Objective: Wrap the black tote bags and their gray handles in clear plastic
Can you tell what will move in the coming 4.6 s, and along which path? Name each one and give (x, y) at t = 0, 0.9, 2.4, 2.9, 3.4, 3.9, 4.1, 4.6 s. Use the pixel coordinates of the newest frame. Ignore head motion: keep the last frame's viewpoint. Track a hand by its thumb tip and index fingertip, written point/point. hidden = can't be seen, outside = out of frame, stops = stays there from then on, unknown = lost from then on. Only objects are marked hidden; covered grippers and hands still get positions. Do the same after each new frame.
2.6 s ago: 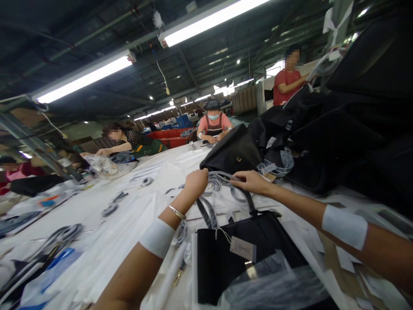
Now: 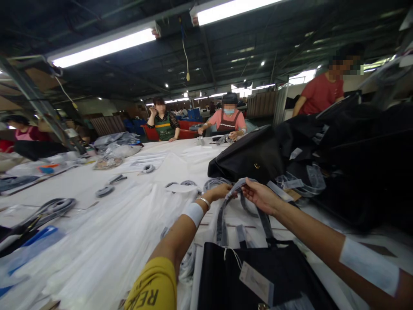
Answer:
black tote bag with hang tag and wrapped handles: (258, 277) outside outside outside outside outside outside outside
coiled gray strap in plastic: (177, 241) (177, 241) (177, 241) (175, 238) (174, 236) (167, 226) (185, 202) (227, 221)
right hand: (244, 178)/(244, 182) (252, 173)/(247, 174) (259, 192)/(256, 188) (250, 177)/(248, 174) (255, 178)/(256, 174) (245, 174)/(247, 168) (244, 175)/(247, 170) (250, 173)/(252, 168)

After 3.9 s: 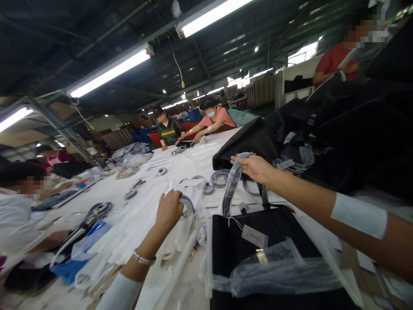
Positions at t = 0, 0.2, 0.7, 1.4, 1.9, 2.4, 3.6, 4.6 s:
black tote bag with hang tag and wrapped handles: (261, 251) (263, 254) (263, 247) (262, 250) (262, 251) (265, 253) (269, 252) (272, 259)
coiled gray strap in plastic: (185, 206) (195, 187) (228, 195) (230, 195) (232, 200) (232, 174) (263, 195) (268, 197)
left hand: (179, 203)/(184, 196) (187, 188)/(192, 174) (228, 193)/(234, 184) (226, 191)/(230, 182) (227, 193)/(232, 181) (229, 168)/(229, 161) (255, 174)/(257, 184) (260, 187)/(262, 176)
right hand: (236, 160)/(237, 156) (236, 161)/(237, 157) (239, 158)/(239, 154) (240, 151)/(241, 151) (242, 153)/(240, 155) (247, 170)/(245, 172) (250, 172)/(253, 178) (259, 183)/(255, 183)

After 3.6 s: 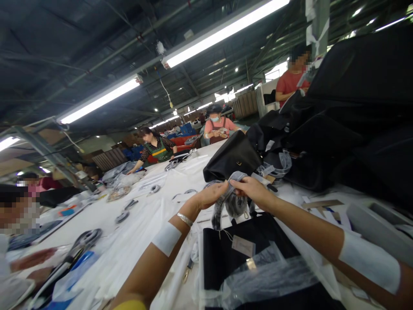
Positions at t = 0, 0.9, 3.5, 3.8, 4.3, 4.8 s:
black tote bag with hang tag and wrapped handles: (250, 257) (253, 262) hidden hidden (266, 284) (259, 287)
coiled gray strap in plastic: (236, 202) (238, 203) hidden hidden (245, 209) (239, 213)
left hand: (233, 184)/(238, 192) (237, 195)/(240, 185) unknown
right hand: (229, 182)/(233, 188) (239, 192)/(236, 192) unknown

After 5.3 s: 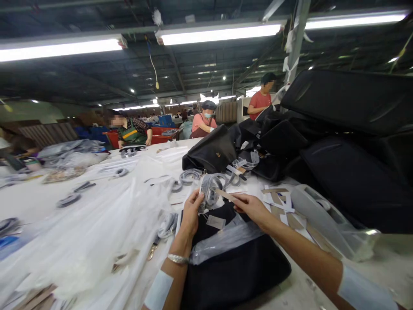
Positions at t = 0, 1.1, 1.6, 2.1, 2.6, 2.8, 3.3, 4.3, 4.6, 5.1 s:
black tote bag with hang tag and wrapped handles: (229, 254) (223, 252) (223, 252) (224, 253) (225, 252) (227, 249) (224, 245) (230, 243) (231, 243) (234, 238)
coiled gray strap in plastic: (210, 189) (219, 192) (216, 193) (222, 193) (224, 192) (227, 188) (223, 191) (220, 194) stops
brown and white paper strip: (226, 195) (211, 197) (214, 203) (216, 202) (217, 199) (221, 198) (215, 198) (217, 202) stops
left hand: (204, 193)/(207, 187) (216, 202)/(203, 185) (214, 200)/(213, 194) (215, 203)/(216, 196) (216, 203)/(218, 194) (221, 210)/(220, 193) (218, 202)/(215, 197) (220, 207)/(214, 200) (220, 207)/(215, 200) unknown
right hand: (231, 200)/(227, 197) (219, 200)/(215, 202) (222, 201)/(218, 203) (218, 204)/(218, 205) (219, 203)/(220, 208) (221, 202)/(222, 208) (221, 201)/(217, 204) (340, 212)/(344, 221) (382, 225)/(372, 229) (390, 223)/(382, 232)

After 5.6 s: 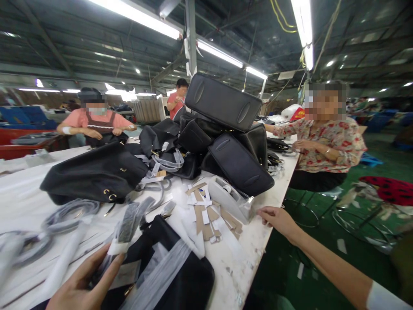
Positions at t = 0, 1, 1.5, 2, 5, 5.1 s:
black tote bag with hang tag and wrapped handles: (155, 274) (165, 293) (166, 297) (160, 301) outside outside
piece of clear tape: (257, 213) (114, 249) hidden hidden hidden hidden
right hand: (257, 211)/(257, 217) (114, 254)/(128, 261) (124, 255)/(130, 249) (116, 253)/(120, 249) outside outside/(7, 145)

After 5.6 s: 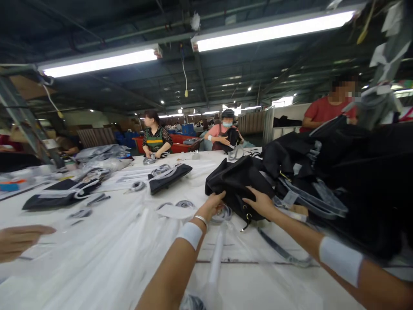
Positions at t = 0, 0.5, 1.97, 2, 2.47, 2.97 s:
black tote bag with gold logo: (237, 183) (271, 139) hidden hidden hidden hidden
left hand: (225, 190)/(225, 191) (267, 122)/(258, 117) unknown
right hand: (245, 197)/(244, 190) (307, 115)/(301, 125) unknown

